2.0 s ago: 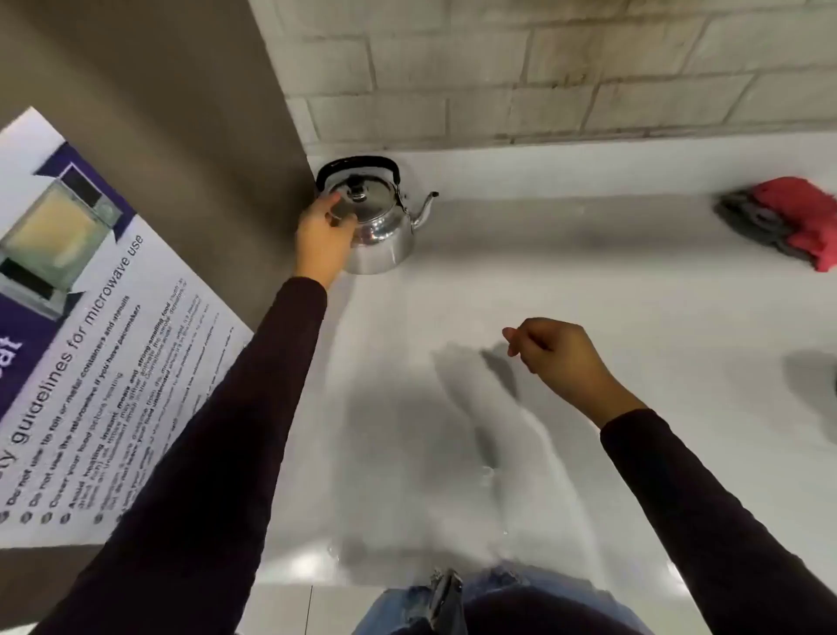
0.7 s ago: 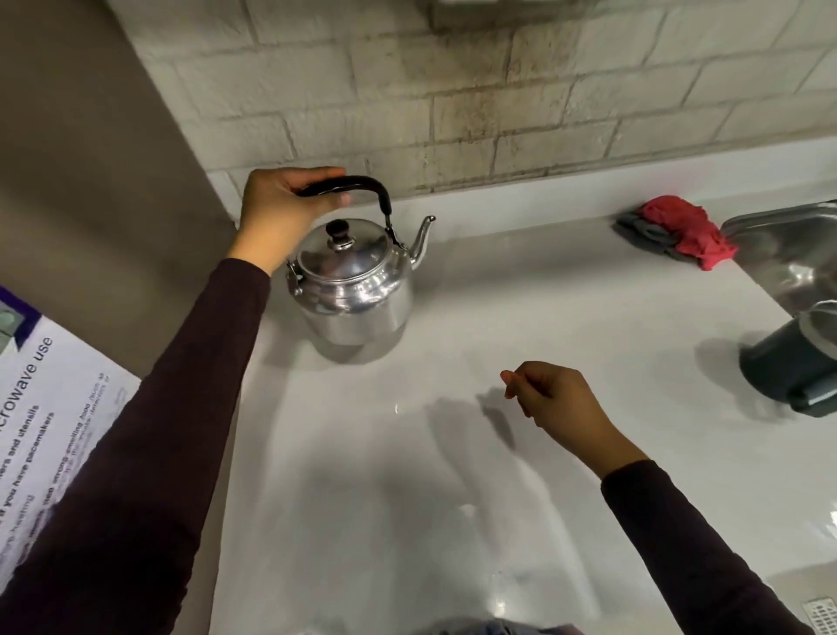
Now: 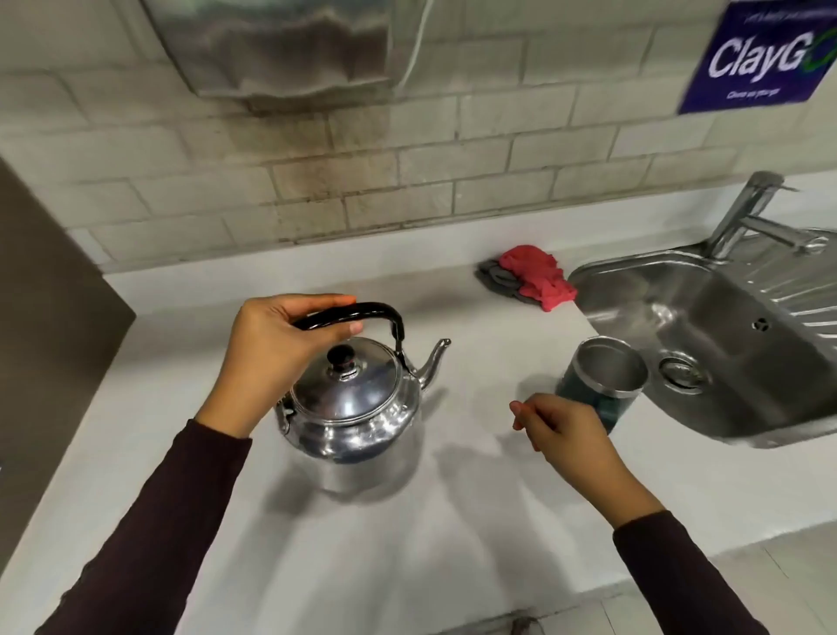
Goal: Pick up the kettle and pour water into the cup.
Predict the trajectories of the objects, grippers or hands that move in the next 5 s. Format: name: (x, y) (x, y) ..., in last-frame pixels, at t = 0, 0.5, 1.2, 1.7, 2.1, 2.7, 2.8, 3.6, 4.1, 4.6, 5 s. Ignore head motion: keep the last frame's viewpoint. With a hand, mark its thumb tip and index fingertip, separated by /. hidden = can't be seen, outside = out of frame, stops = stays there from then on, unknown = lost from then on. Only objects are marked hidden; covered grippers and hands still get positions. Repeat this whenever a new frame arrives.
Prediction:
silver kettle with black handle: (351, 419) (503, 414) (490, 376) (465, 373) (455, 368) (443, 366) (442, 366) (434, 362) (441, 363) (441, 392) (423, 414)
left hand: (363, 327)/(356, 296) (554, 321)/(558, 292) (581, 297)/(591, 270) (568, 295)/(593, 260) (564, 290)/(582, 262) (558, 287)/(567, 263) (560, 287)/(570, 263) (559, 281)/(568, 260) (571, 279)/(577, 256) (516, 306)/(507, 293) (459, 325)/(449, 334)
right hand: (513, 403)/(519, 434) (646, 403)/(664, 426) (665, 390)/(674, 416) (657, 388)/(667, 414) (649, 385)/(656, 413) (648, 386)/(656, 412) (648, 385)/(656, 412) (650, 387)/(659, 414) (650, 388)/(658, 414) (646, 386)/(655, 411) (620, 389)/(637, 415)

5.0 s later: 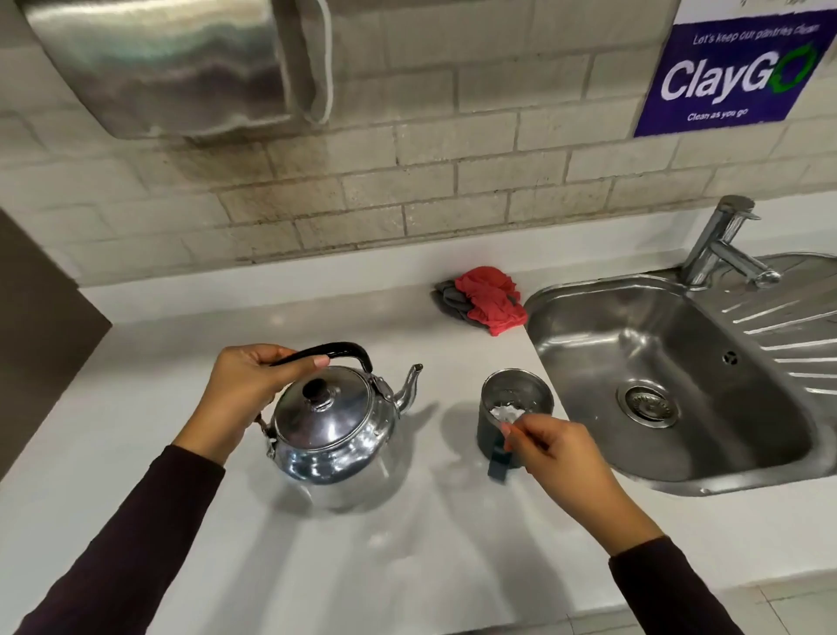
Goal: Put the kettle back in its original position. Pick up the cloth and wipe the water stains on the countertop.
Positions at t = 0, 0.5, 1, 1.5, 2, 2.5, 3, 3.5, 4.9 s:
silver kettle with black handle: (331, 439) (254, 441) (155, 390) (123, 352) (135, 338) (124, 338) stops
pinkish-red cloth: (493, 300) (493, 300) (493, 300) (493, 300) (493, 300) (493, 300) (493, 300) (493, 300) (502, 271)
left hand: (329, 359)/(316, 367) (206, 358)/(197, 361) (90, 306)/(84, 319) (63, 273)/(38, 287) (85, 269)/(59, 284) (95, 319)/(114, 315) (242, 418)/(249, 434) (417, 399)/(422, 431) (466, 407)/(480, 426)
right hand: (504, 428)/(518, 456) (371, 418)/(379, 444) (241, 398)/(244, 423) (199, 376)/(203, 395) (186, 377)/(193, 396) (191, 388)/(197, 410) (318, 429)/(320, 456) (523, 353)/(526, 377) (516, 243)/(516, 246)

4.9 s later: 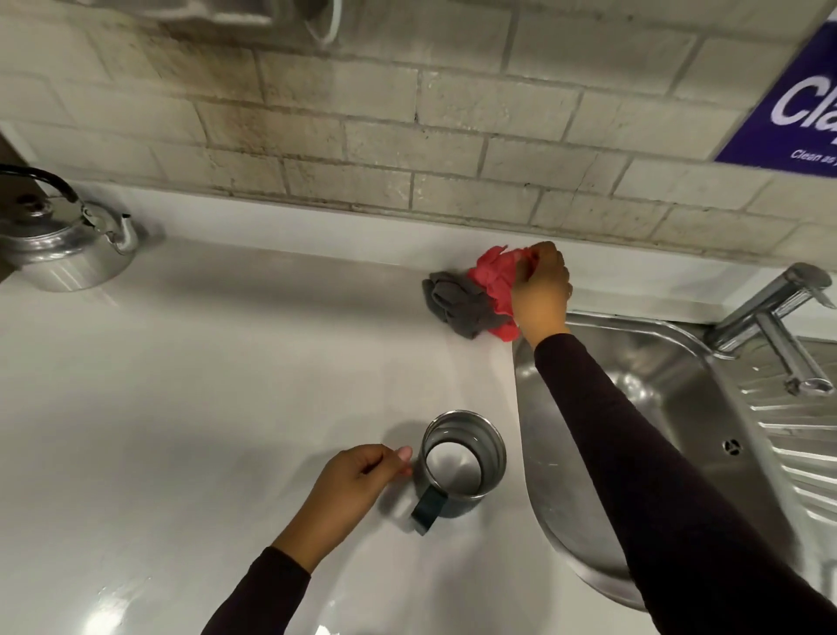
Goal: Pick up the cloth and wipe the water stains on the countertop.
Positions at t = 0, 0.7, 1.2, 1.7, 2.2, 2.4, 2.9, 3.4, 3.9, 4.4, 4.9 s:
dark green steel mug: (459, 465) (456, 458) (415, 416) (367, 415) (339, 404) (340, 402) (358, 416) (421, 441) (442, 448) stops
pinkish-red cloth: (504, 284) (544, 460) (492, 488) (454, 422) (394, 494) (471, 465) (403, 485) (501, 493) (531, 484) (502, 332) (477, 301)
left hand: (405, 444)/(414, 471) (437, 483)/(415, 535) (387, 442)/(366, 498) (329, 447)/(316, 504) (303, 436)/(285, 492) (304, 431)/(284, 492) (320, 448)/(304, 507) (388, 467)/(368, 514) (415, 462)/(391, 510) (361, 417)/(370, 453) (323, 434)/(335, 467)
right hand: (528, 258)/(528, 260) (579, 445)/(583, 447) (470, 498)/(489, 455) (450, 417)/(462, 379) (397, 526)/(379, 501) (465, 469)/(455, 449) (389, 467)/(377, 451) (503, 505)/(493, 479) (541, 470)/(531, 447) (503, 312)/(486, 299) (461, 287)/(463, 297)

